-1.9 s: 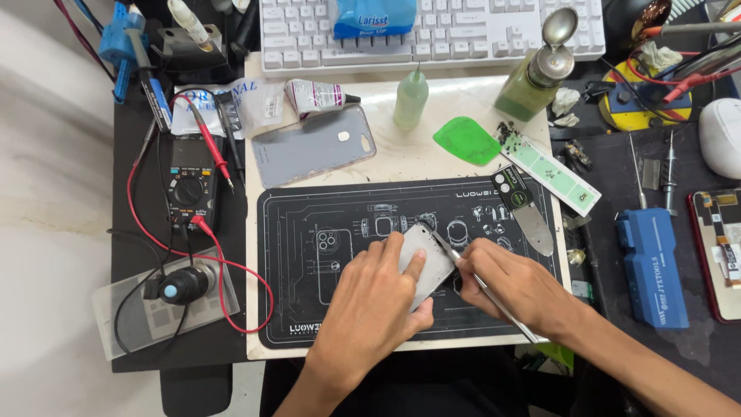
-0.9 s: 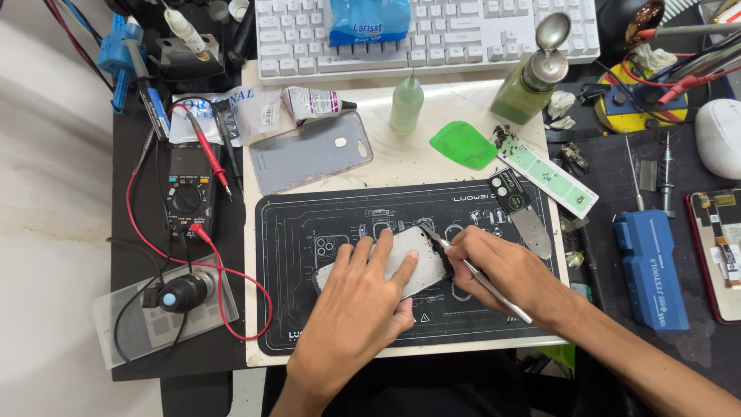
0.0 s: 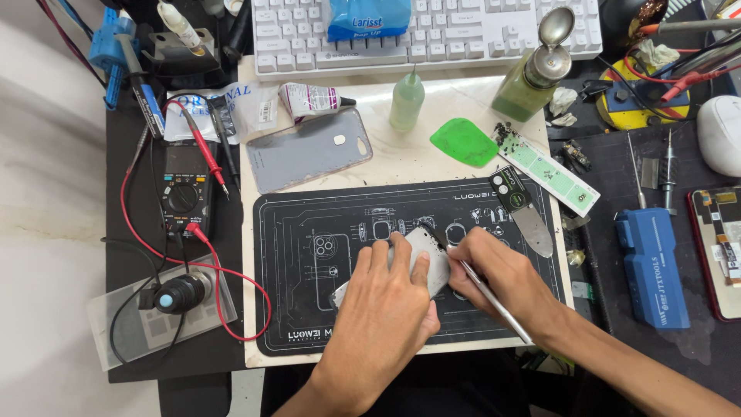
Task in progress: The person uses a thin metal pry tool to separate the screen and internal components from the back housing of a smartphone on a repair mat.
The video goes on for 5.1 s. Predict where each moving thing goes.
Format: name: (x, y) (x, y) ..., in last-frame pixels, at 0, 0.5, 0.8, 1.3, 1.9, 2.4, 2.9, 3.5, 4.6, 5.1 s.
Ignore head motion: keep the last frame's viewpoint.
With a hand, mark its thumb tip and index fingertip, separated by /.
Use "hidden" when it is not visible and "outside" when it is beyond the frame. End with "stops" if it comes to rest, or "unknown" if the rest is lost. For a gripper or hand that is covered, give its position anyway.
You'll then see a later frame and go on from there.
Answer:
silver phone housing with black rim: (394, 276) (383, 265) (384, 267) (380, 267) (390, 271) (393, 273) (380, 265) (374, 248) (380, 255) (380, 255)
thin metal pry tool: (482, 286) (485, 285) (483, 286) (488, 271) (485, 279) (488, 277) (488, 271) (488, 268) (502, 285) (498, 287)
left hand: (426, 303)/(416, 252) (408, 301)/(411, 249) (410, 302)/(413, 250) (394, 303)/(410, 249) (420, 301)/(414, 251) (420, 303)/(410, 256) (398, 297)/(407, 246) (383, 270)/(420, 223) (414, 271)/(431, 230) (414, 271)/(430, 232)
right hand: (450, 271)/(459, 259) (453, 267)/(458, 252) (451, 268)/(456, 254) (454, 267)/(454, 250) (455, 271)/(458, 254) (456, 268)/(459, 252) (454, 266)/(459, 252) (456, 257)/(463, 245) (464, 264)/(473, 251) (460, 268)/(471, 254)

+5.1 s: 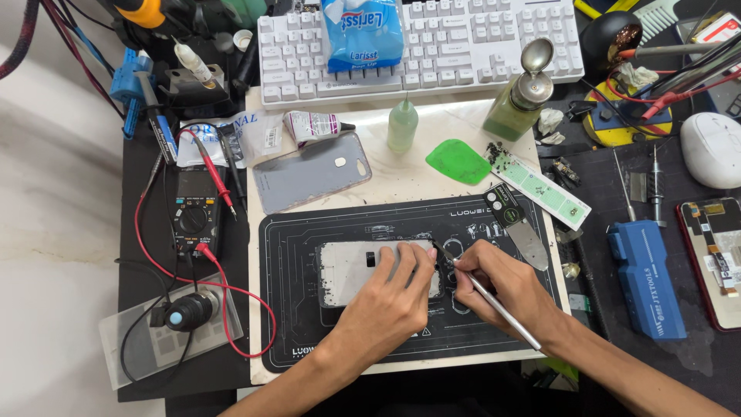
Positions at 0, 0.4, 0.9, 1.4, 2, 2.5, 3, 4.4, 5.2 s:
silver phone housing with black rim: (377, 272) (376, 266) (374, 262) (376, 262) (369, 245) (369, 243) (370, 244) (369, 238) (374, 244)
left hand: (411, 287)/(425, 250) (403, 287)/(420, 253) (403, 287)/(422, 251) (407, 290)/(421, 253) (398, 272)/(425, 244) (402, 274)/(422, 245) (402, 276)/(422, 245) (397, 270)/(421, 244) (395, 284)/(426, 260)

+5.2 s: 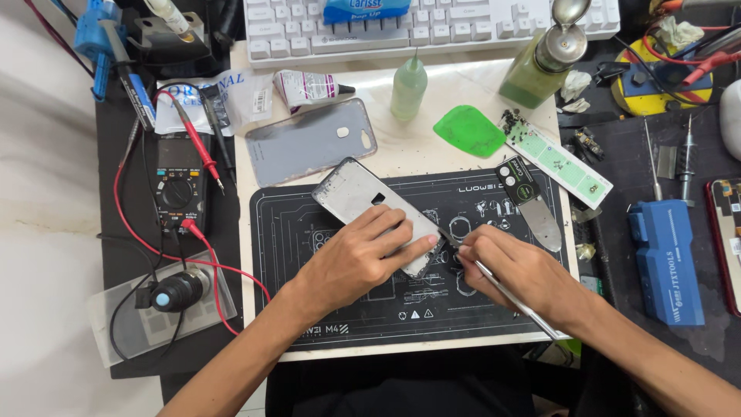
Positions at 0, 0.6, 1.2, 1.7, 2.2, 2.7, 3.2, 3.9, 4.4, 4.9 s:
silver phone housing with black rim: (376, 217) (376, 215) (377, 215) (394, 234) (329, 177) (316, 142) stops
thin metal pry tool: (500, 286) (504, 286) (507, 281) (505, 267) (511, 263) (493, 253) (466, 240) (460, 242) stops
white computer mouse: (732, 118) (732, 118) (732, 118) (732, 118) (732, 118) (732, 118) (732, 118) outside outside outside
left hand: (400, 260)/(434, 236) (402, 254)/(435, 234) (402, 257)/(434, 235) (424, 275)/(457, 259) (351, 192)/(382, 144) (351, 164)/(350, 102) (429, 219)/(474, 185) (460, 226)/(483, 206) (460, 235)/(488, 214) (457, 231)/(485, 213)
right hand: (461, 270)/(472, 258) (458, 273)/(468, 260) (455, 260)/(463, 245) (461, 238)/(464, 233) (468, 231)/(475, 226) (465, 232)/(466, 211) (495, 226)/(489, 199) outside (730, 134)/outside outside

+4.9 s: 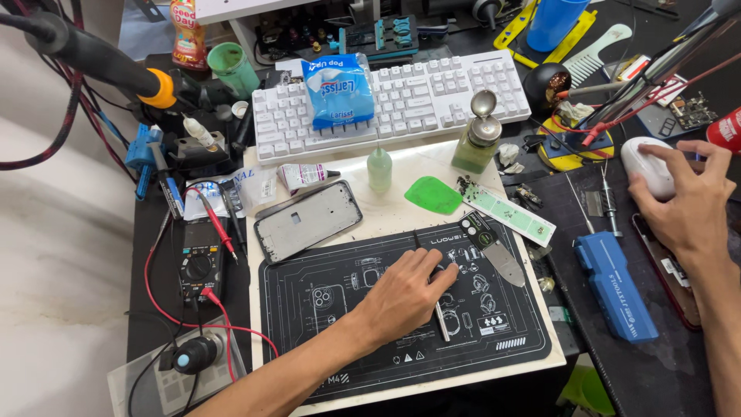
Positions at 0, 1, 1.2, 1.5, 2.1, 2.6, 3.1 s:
thin metal pry tool: (432, 290) (432, 290) (432, 290) (432, 290) (432, 290) (441, 285) (508, 284)
white computer mouse: (652, 168) (638, 172) (638, 172) (637, 171) (640, 163) stops
left hand: (431, 283)/(451, 265) (429, 283)/(449, 267) (429, 283)/(449, 266) (427, 284)/(449, 265) (423, 291)/(449, 270) (420, 301)/(441, 286) (481, 284)/(500, 274)
right hand: (636, 184)/(650, 161) (621, 188)/(635, 164) (621, 193)/(633, 166) (621, 191)/(633, 166) (625, 179)/(634, 157) (626, 176)/(652, 146) (626, 171)/(655, 144)

